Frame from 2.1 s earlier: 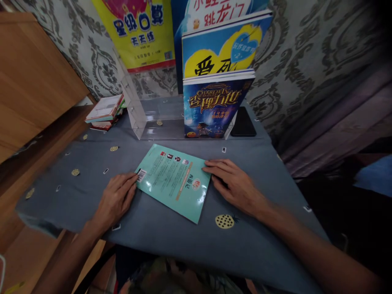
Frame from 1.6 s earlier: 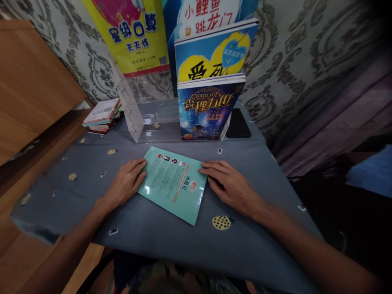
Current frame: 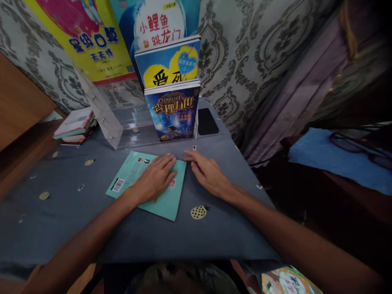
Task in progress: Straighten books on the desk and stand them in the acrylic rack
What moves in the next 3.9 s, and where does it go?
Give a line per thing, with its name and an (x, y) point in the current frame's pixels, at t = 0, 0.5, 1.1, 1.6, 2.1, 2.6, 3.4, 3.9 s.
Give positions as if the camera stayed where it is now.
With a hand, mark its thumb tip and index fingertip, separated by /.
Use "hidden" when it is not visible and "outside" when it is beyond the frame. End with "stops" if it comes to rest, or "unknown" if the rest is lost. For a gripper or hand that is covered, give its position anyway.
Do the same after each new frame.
teal Journey to the West book: (150, 183) (150, 183) (150, 183) (148, 184) (144, 173) (132, 160) (116, 150) (119, 149)
left hand: (176, 172)/(178, 160) (180, 176)/(187, 167) (170, 220)/(180, 205) (164, 220)/(168, 192) (155, 192)/(155, 189) (90, 153)/(97, 172) (65, 142)/(94, 144) (80, 147)/(107, 149)
right hand: (192, 163)/(180, 151) (192, 163)/(180, 152) (189, 167)/(179, 165) (184, 170)/(176, 168) (186, 172)/(175, 165) (158, 163)/(161, 156) (136, 158)/(139, 160) (138, 160)/(141, 163)

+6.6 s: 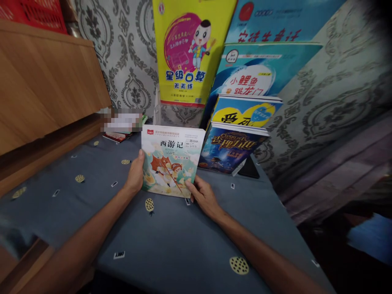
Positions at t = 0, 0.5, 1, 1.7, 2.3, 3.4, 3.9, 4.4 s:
teal Journey to the West book: (171, 162) (170, 165) (169, 173) (165, 177) (164, 166) (185, 37) (185, 59) (182, 75)
right hand: (184, 180)/(180, 181) (187, 181)/(184, 186) (196, 169)/(185, 171) (191, 176)/(185, 180) (190, 165)/(180, 164) (219, 20)/(208, 31) (213, 47)/(205, 55) (203, 58)/(200, 67)

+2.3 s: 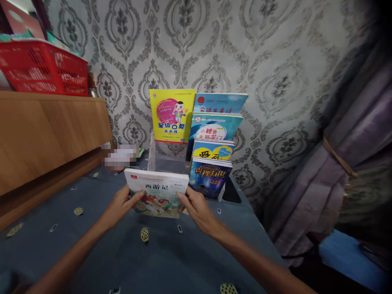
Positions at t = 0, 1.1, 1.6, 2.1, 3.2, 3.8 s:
teal Journey to the West book: (157, 194) (170, 115) (171, 123) (170, 129) (168, 126) (169, 138)
left hand: (144, 191)/(143, 190) (155, 116)/(153, 111) (158, 121)/(158, 118) (159, 124)/(159, 124) (158, 120)/(159, 123) (159, 131)/(156, 130)
right hand: (176, 192)/(170, 191) (184, 116)/(181, 113) (184, 122)/(182, 121) (180, 124)/(180, 125) (178, 119)/(179, 120) (185, 128)/(177, 120)

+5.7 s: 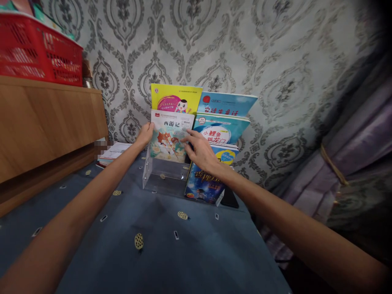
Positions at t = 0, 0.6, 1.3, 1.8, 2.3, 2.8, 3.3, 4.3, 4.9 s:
thin white booklet with gray lines: (115, 151) (115, 151) (115, 151) (115, 151) (115, 151) (123, 150) (120, 154) (121, 191) (125, 201)
left hand: (154, 123)/(156, 129) (151, 125)/(154, 131) (137, 170)/(139, 172) (132, 181)/(135, 180) (121, 164)/(123, 155) (118, 164)/(120, 161) (117, 168)/(121, 164) (118, 179)/(117, 175) (120, 188)/(118, 182)
right hand: (186, 146)/(178, 143) (177, 187)/(169, 186) (157, 215)/(151, 214) stops

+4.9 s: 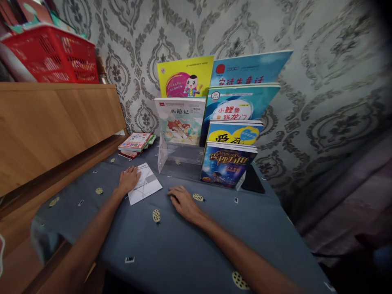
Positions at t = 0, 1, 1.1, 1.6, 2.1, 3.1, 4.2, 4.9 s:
thin white booklet with gray lines: (142, 182) (188, 210) stops
left hand: (139, 173)/(138, 168) (169, 197)/(164, 199) (171, 196)/(167, 199) (169, 189)/(172, 189) (163, 191)/(169, 191) (165, 197)/(171, 193) (192, 197)/(199, 194) (211, 204)/(221, 203)
right hand: (172, 197)/(166, 196) (196, 204)/(192, 204) (198, 205)/(193, 205) (199, 206)/(192, 204) (199, 206)/(192, 204) (198, 206)/(192, 205) (221, 202)/(212, 197) (229, 199)/(223, 185)

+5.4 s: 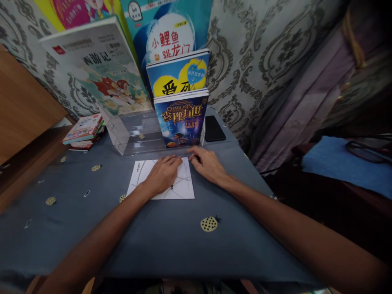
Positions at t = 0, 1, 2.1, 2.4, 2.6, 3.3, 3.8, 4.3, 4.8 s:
thin white booklet with gray lines: (161, 178) (161, 178) (161, 178) (161, 178) (158, 173) (161, 174) (166, 180) (170, 186) (171, 187)
left hand: (176, 168)/(183, 161) (174, 169)/(190, 164) (173, 202)/(192, 205) (167, 204)/(182, 206) (154, 196)/(168, 196) (157, 165)/(157, 158) (160, 171)/(155, 163) (162, 174)/(156, 165) (162, 175)/(158, 166)
right hand: (193, 158)/(185, 152) (193, 157)/(186, 151) (189, 160)/(184, 155) (189, 160)/(184, 156) (189, 160)/(183, 157) (188, 160)/(183, 158) (185, 166)/(180, 162) (169, 189)/(162, 179) (155, 237)/(140, 226)

